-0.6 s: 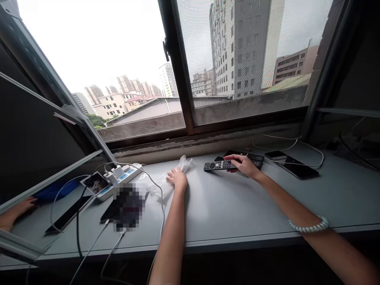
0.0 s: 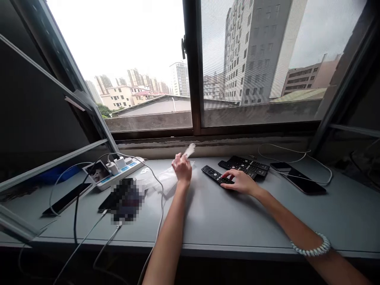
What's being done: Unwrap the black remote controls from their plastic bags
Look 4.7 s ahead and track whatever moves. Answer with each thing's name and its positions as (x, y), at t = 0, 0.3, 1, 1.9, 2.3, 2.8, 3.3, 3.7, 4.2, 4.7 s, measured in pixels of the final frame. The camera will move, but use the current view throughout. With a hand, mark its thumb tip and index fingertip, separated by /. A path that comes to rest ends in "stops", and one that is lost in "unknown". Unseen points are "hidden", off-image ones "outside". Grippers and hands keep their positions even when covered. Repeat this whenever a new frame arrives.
black remote control: (217, 177) (222, 180) (227, 170) (235, 155) (234, 151) (242, 153) (240, 166) (219, 175) (229, 164) (226, 166)
clear plastic bag: (187, 154) (195, 171) (210, 165) (209, 168) (209, 167) (212, 166) (217, 173) (206, 176) (224, 165) (224, 165)
left hand: (186, 161)/(187, 155) (203, 172)/(206, 170) (207, 166)/(212, 165) (206, 171)/(210, 167) (210, 170)/(210, 162) (216, 167)/(213, 164) (221, 177)/(219, 172) (224, 177)/(220, 172) (221, 174)/(218, 164) (222, 174)/(217, 166)
right hand: (223, 185)/(223, 179) (225, 186)/(224, 176) (231, 173)/(227, 164) (248, 159)/(235, 159) (251, 156)/(244, 151) (262, 154)/(262, 151) (250, 159)/(249, 156) (229, 167)/(222, 168) (243, 152)/(234, 155) (237, 161)/(232, 158)

